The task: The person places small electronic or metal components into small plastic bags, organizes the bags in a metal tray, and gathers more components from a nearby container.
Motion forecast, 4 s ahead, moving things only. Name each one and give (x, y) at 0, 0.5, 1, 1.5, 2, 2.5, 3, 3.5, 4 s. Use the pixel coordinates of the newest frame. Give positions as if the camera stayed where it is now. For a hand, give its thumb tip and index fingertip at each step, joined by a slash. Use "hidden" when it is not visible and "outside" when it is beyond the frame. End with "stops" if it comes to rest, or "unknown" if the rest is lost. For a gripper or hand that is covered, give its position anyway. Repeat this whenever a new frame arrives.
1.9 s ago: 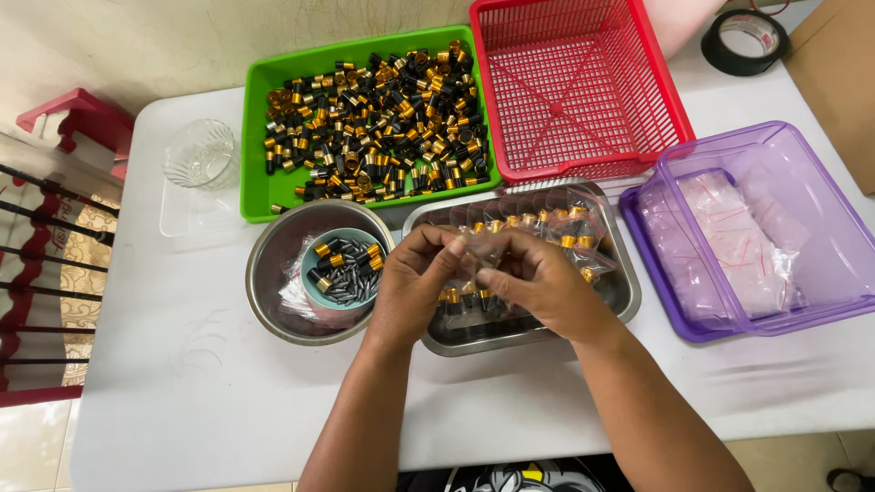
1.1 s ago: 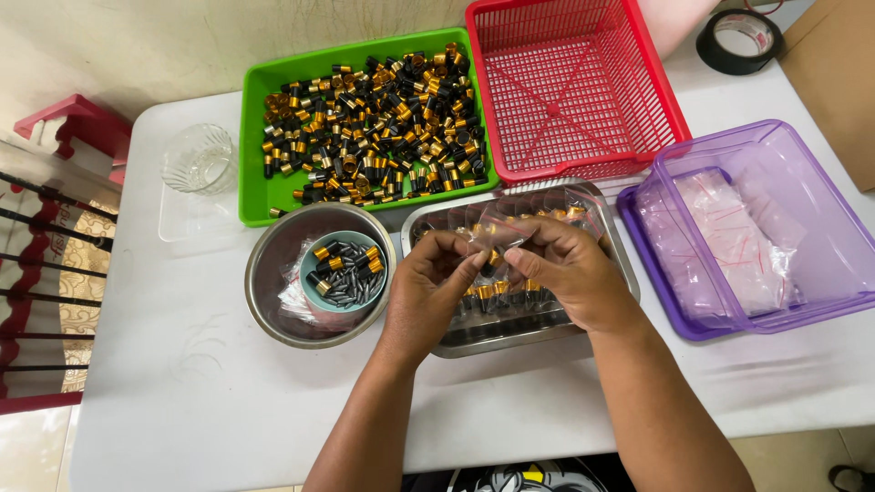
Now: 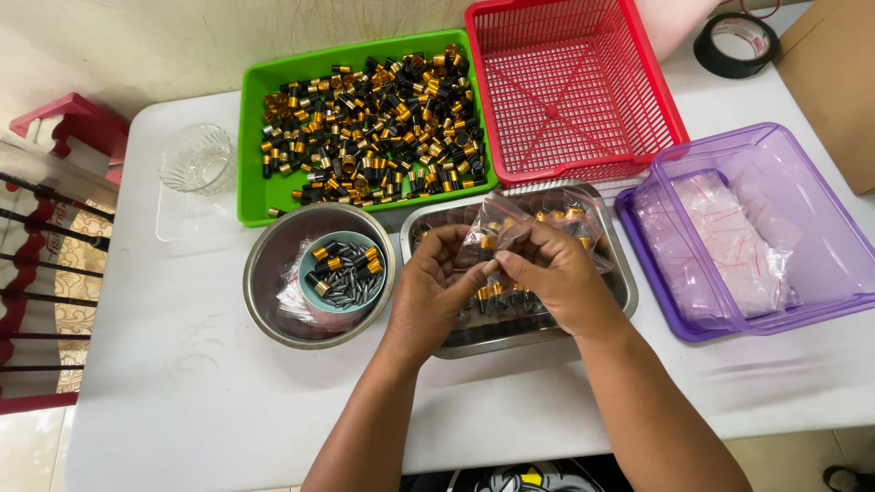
small clear zip bag with a gold-and-black component: (491, 235) (489, 247) (496, 243) (495, 244) (491, 242) (491, 247) (462, 307) (452, 320) (456, 322)
left hand: (494, 264)/(477, 231) (487, 273)/(482, 232) (501, 265)/(500, 244) (485, 257)/(483, 256) (484, 256)/(479, 242) (489, 261)/(489, 245) (403, 231)/(411, 213) (409, 231)/(418, 214) (411, 229)/(422, 213)
right hand: (495, 255)/(497, 251) (498, 249)/(491, 239) (506, 238)/(500, 230) (506, 240)/(498, 229) (491, 255)/(484, 234) (492, 255)/(483, 229) (459, 304)/(455, 283) (464, 326)/(464, 322) (452, 334)/(460, 323)

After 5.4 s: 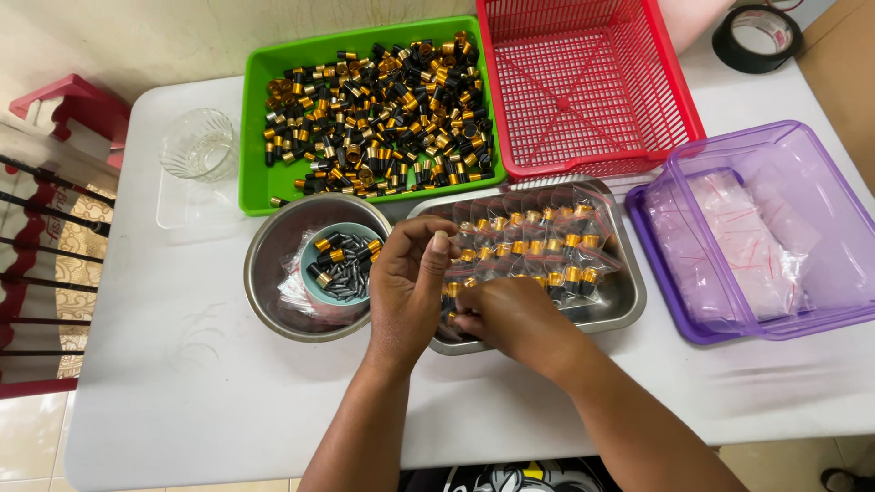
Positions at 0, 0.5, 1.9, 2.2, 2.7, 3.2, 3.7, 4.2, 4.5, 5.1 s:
small empty clear zip bag: hidden hidden hidden hidden hidden hidden hidden (287, 257) (274, 243) (284, 220)
right hand: (467, 319)/(474, 321) (439, 339)/(462, 355) (480, 285)/(475, 267) (492, 261)/(489, 273) (481, 260)/(479, 273) (479, 267)/(479, 277) (477, 268)/(475, 276) (477, 269)/(475, 274) (477, 269)/(475, 274) (477, 266)/(475, 281)

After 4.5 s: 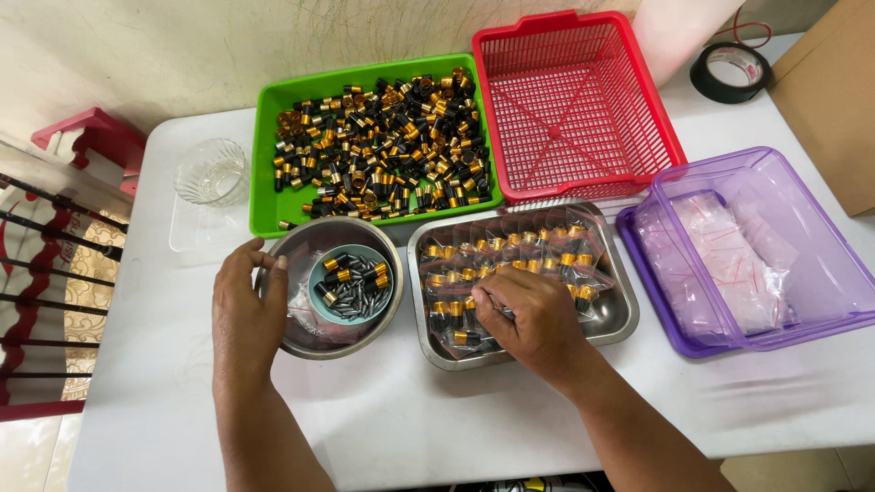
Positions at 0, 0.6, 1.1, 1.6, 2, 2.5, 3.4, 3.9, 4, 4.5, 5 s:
small empty clear zip bag: (284, 267) (295, 245) (499, 246) (533, 253) (513, 255) (506, 254) (485, 253) (487, 259) stops
left hand: (279, 261)/(276, 269) (298, 246)/(272, 224) (494, 249)/(489, 217) (517, 273)/(506, 250) (485, 257)/(489, 252) (483, 254)/(481, 250) (457, 242)/(446, 223) (510, 279)/(489, 228) stops
right hand: (477, 289)/(476, 294) (477, 286)/(475, 301) (518, 265)/(512, 228) (536, 253)/(534, 246) (545, 249)/(543, 250) (532, 243)/(526, 242) (512, 247)/(506, 250) (498, 252)/(491, 259) stops

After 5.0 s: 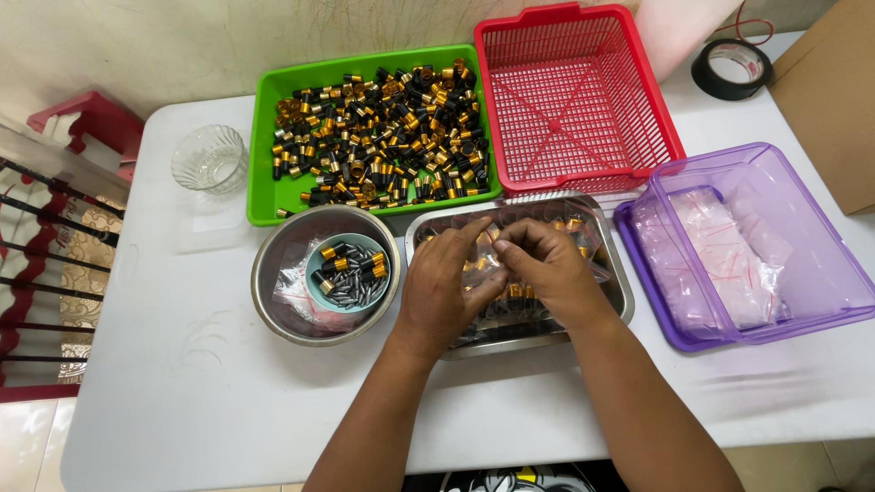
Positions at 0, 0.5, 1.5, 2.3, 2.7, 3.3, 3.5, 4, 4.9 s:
small empty clear zip bag: (484, 254) (487, 261) (488, 262) (488, 262) (489, 263) (490, 259) (500, 263) (512, 260) (501, 257)
left hand: (504, 272)/(490, 219) (513, 280)/(496, 222) (485, 245)/(487, 240) (486, 246)/(487, 242) (486, 244)/(486, 243) (484, 243)/(490, 247) (496, 252)/(505, 241) (526, 282)/(512, 247) (503, 261)/(488, 242)
right hand: (497, 244)/(491, 244) (493, 244)/(487, 240) (487, 252)/(482, 246) (486, 250)/(484, 257) (490, 246)/(486, 259) (493, 238)/(505, 278) (498, 224)/(518, 276) (533, 218)/(526, 275) (547, 229)/(526, 228)

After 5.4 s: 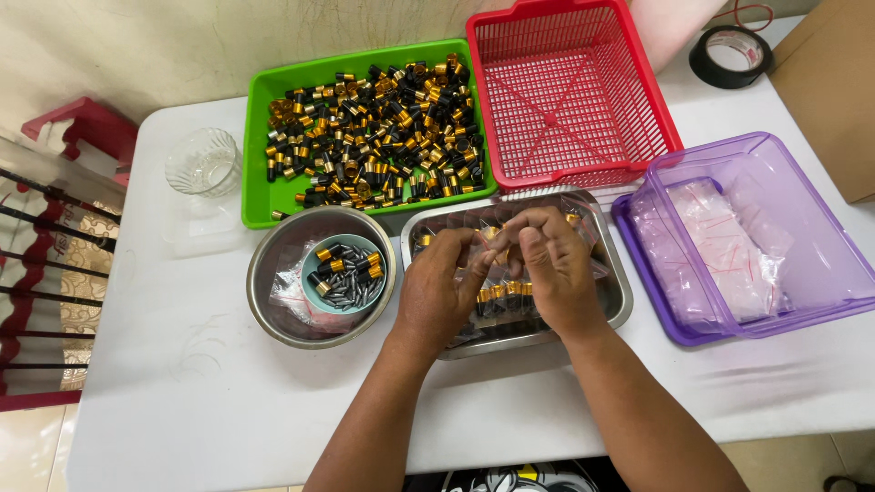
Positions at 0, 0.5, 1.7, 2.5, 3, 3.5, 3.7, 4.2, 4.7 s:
small empty clear zip bag: (495, 251) (482, 253) (475, 249) (483, 258) (481, 257) (477, 255) (476, 256) (477, 256) (489, 245)
left hand: (492, 253)/(480, 242) (489, 254)/(477, 241) (445, 231)/(441, 238) (499, 266)/(489, 228) (495, 262)/(485, 228) (494, 262)/(479, 232) (492, 262)/(478, 232) (493, 262)/(479, 231) (475, 244)/(459, 226)
right hand: (529, 228)/(505, 227) (498, 244)/(480, 244) (497, 231)/(495, 247) (481, 241)/(480, 265) (480, 247)/(475, 262) (482, 243)/(477, 259) (484, 244)/(476, 257) (484, 247)/(476, 256) (525, 223)/(506, 230)

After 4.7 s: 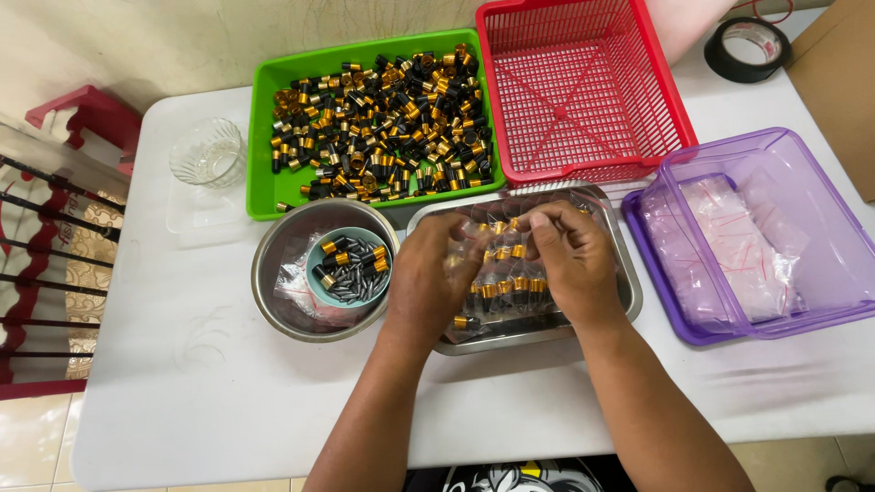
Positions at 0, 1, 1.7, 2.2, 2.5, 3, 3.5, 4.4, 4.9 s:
small empty clear zip bag: (498, 241) (508, 246) (499, 247) (502, 247) (515, 241) (495, 248) (491, 247) (480, 252) hidden
left hand: (483, 239)/(466, 220) (508, 258)/(491, 236) (508, 258)/(494, 236) (507, 255)/(492, 235) (506, 257)/(491, 236) (504, 254)/(491, 232) (505, 254)/(492, 232) (497, 252)/(483, 233) (495, 261)/(484, 240)
right hand: (535, 218)/(515, 226) (538, 215)/(517, 225) (527, 224)/(512, 236) (531, 225)/(514, 236) (557, 218)/(542, 225) (557, 159)/(550, 173) (491, 167)/(488, 159) (452, 180)/(458, 173) (328, 252)/(320, 251)

